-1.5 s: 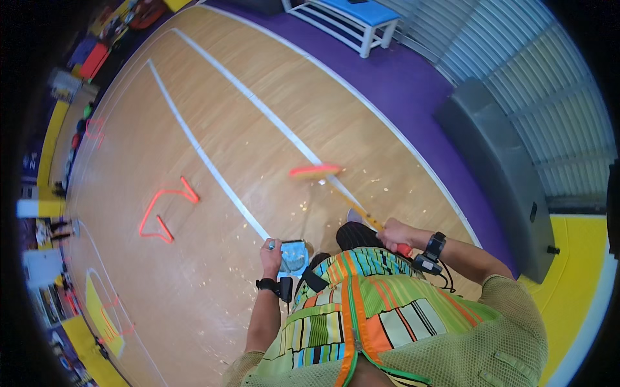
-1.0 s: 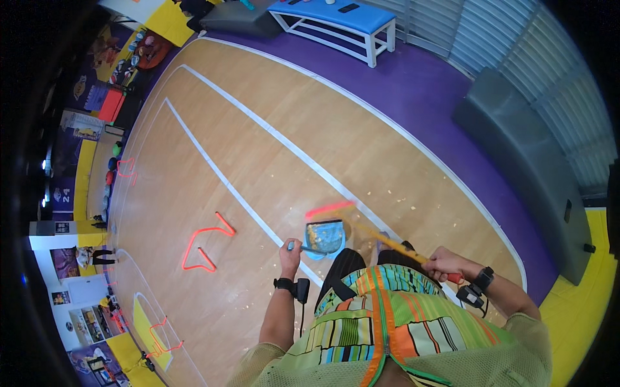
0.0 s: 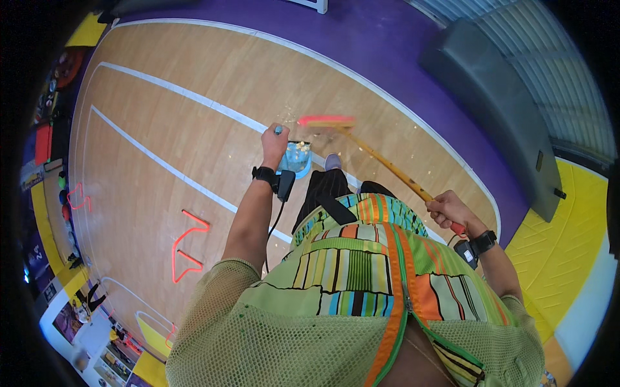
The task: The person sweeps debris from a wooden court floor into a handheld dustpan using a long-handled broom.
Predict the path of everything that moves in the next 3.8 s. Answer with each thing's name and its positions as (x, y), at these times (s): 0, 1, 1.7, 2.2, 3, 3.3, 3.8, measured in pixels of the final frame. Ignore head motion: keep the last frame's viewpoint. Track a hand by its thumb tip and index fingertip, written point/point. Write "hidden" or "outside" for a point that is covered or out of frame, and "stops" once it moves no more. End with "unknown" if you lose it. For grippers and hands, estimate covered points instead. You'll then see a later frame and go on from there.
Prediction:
broom with yellow handle and pink bristles: (368, 151) (331, 153) (305, 91) (254, 230) (248, 237) (241, 243) (221, 252)
blue long-handled dustpan: (295, 159) (301, 205) (327, 251) (339, 270) (332, 275) (331, 276) (294, 296)
left hand: (285, 127)/(283, 130) (261, 196)/(264, 198) (307, 248)/(306, 251) (313, 283)/(315, 282) (318, 296)/(320, 295) (316, 300)/(320, 298) (295, 314)/(296, 314)
right hand: (429, 205)/(436, 213) (417, 149)/(426, 150) (343, 104)/(350, 104) (309, 192)/(318, 191) (270, 216)/(271, 215) (255, 221)/(255, 219) (223, 232)/(222, 231)

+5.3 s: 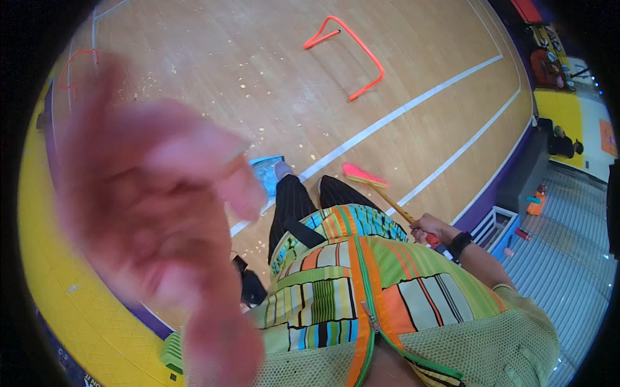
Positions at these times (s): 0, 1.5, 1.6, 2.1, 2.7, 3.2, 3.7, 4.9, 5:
broom with yellow handle and pink bristles: (385, 196) hidden (360, 161) (360, 159) (363, 160) (388, 131) (342, 126) (221, 146) (217, 161)
blue long-handled dustpan: (266, 174) (266, 174) (266, 174) (266, 174) (266, 174) (266, 174) (265, 193) (113, 271) (92, 267)
left hand: (260, 273)/(234, 97) (307, 99)/(289, 40) (341, 84)/(326, 30) (255, 225)/(177, 160) (234, 137)/(216, 112) (226, 201)/(220, 182) (238, 195)/(235, 188) (213, 233)/(210, 237) (211, 227)/(207, 230)
right hand: (411, 226)/(416, 229) (428, 166)/(426, 173) (426, 169)/(423, 175) (435, 180)/(438, 182) (422, 186)/(425, 190) (444, 156)/(445, 162) (385, 144)/(396, 147) (271, 147)/(281, 148) (272, 147)/(282, 149)

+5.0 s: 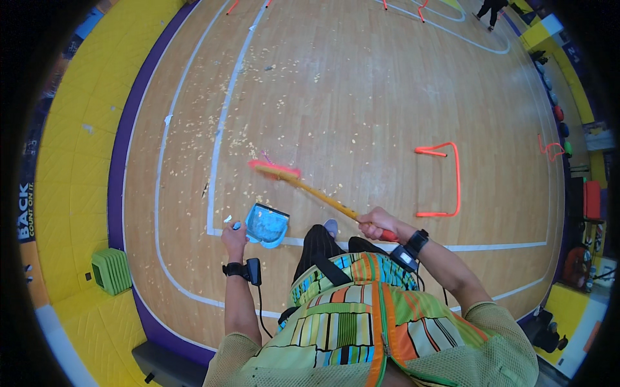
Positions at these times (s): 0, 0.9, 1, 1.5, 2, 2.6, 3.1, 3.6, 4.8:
broom with yellow handle and pink bristles: (310, 190) (398, 113) (384, 104) (386, 53) (369, 46) (310, 14) (291, 30) (284, 5) (205, 25)
blue long-handled dustpan: (265, 225) (282, 173) (285, 171) (291, 126) (274, 66) (257, 62) (260, 56) (253, 45) (208, 58)
left hand: (245, 225)/(239, 224) (270, 184)/(269, 186) (261, 183)/(260, 185) (222, 171)/(224, 174) (240, 96)/(241, 99) (244, 84)/(246, 87) (246, 74)/(247, 77) (224, 74)/(227, 77) (193, 82)/(198, 83)
right hand: (358, 220)/(364, 228) (409, 145)/(413, 150) (405, 137)/(410, 141) (419, 89)/(423, 93) (389, 66)/(393, 68) (344, 22)/(347, 25) (337, 26)/(346, 26) (325, 1)/(329, 1) (236, 9)/(242, 5)

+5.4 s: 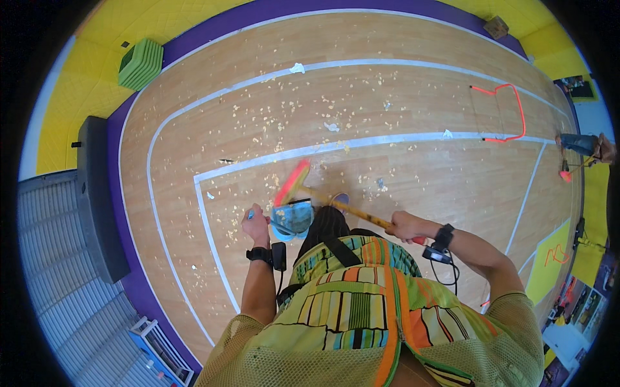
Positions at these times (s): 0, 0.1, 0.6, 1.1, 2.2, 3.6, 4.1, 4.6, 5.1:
broom with yellow handle and pink bristles: (329, 201) (328, 217) (412, 129) (401, 179) (469, 264) (430, 99) (487, 95) (482, 84) (448, 44)
blue long-handled dustpan: (291, 220) (288, 225) (291, 209) (347, 172) (384, 183) (392, 92) (390, 99) (403, 89) (400, 110)
left hand: (254, 204)/(260, 210) (252, 207)/(258, 213) (250, 202)/(255, 207) (318, 161)/(318, 164) (359, 157)/(356, 158) (366, 80)/(365, 81) (364, 90)/(362, 92) (375, 79)/(372, 82) (371, 102)/(367, 104)
right hand: (387, 231)/(400, 237) (396, 236)/(408, 243) (442, 186)/(444, 195) (417, 242)/(420, 252) (452, 279)/(453, 283) (461, 145)/(465, 158) (506, 138)/(508, 144) (501, 120)/(505, 126) (483, 79)/(491, 86)

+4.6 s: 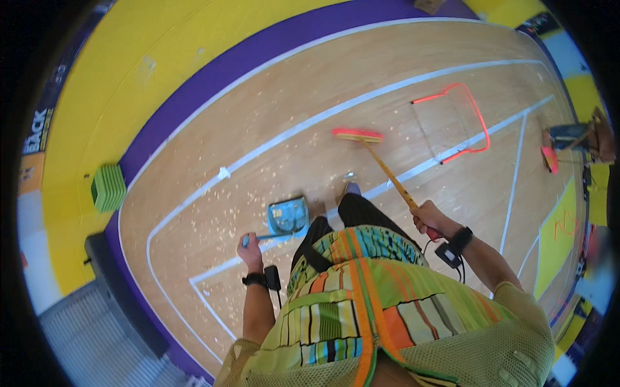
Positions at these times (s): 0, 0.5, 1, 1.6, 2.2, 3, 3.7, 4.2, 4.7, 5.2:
broom with yellow handle and pink bristles: (380, 163) (305, 150) (261, 191) (188, 210) (229, 238) (302, 99) (340, 54) (346, 49) (369, 20) (370, 21)
blue long-handled dustpan: (287, 218) (287, 248) (274, 253) (251, 268) (259, 266) (247, 201) (251, 133) (289, 66) (281, 57) (329, 28)
left hand: (252, 232)/(253, 233) (252, 267)/(252, 267) (244, 277)/(246, 276) (239, 296)/(242, 294) (233, 293)/(237, 292) (231, 199)/(232, 202) (229, 133)/(229, 133) (278, 58)/(277, 61) (276, 41)/(274, 44) (326, 25)/(324, 27)
right hand: (412, 209)/(417, 217) (369, 173)/(382, 178) (313, 198)/(324, 199) (222, 203)/(227, 201) (268, 205)/(279, 203) (331, 119)/(339, 124) (385, 84)/(390, 90) (371, 80)/(376, 87) (402, 48)/(403, 51) (397, 47)/(401, 53)

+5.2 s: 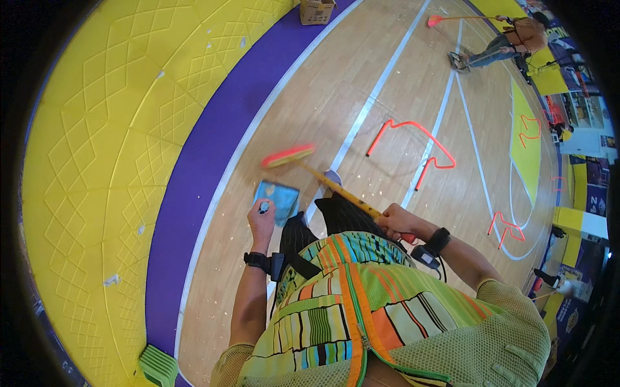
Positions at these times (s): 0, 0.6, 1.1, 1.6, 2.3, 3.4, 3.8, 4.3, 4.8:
broom with yellow handle and pink bristles: (322, 178) (355, 74) (334, 134) (235, 176) (258, 288) (240, 348) (198, 355) (219, 363) outside
blue long-handled dustpan: (276, 202) (265, 220) (297, 273) (326, 291) (322, 301) (316, 311) (311, 328) (307, 339) (305, 361)
left hand: (270, 201)/(268, 203) (262, 204)/(258, 206) (284, 264)/(282, 267) (299, 299)/(303, 300) (310, 315)/(314, 313) (319, 327)/(321, 324) (331, 341)/(331, 338) (332, 352)/(332, 349) (324, 366)/(324, 363)
right hand: (377, 219)/(386, 229) (391, 99)/(397, 102) (381, 141)/(391, 145) (287, 153)/(298, 154) (279, 237)/(287, 233) (209, 314)/(210, 310) (186, 329)/(184, 326) (212, 345)/(210, 343) (236, 383)/(232, 382)

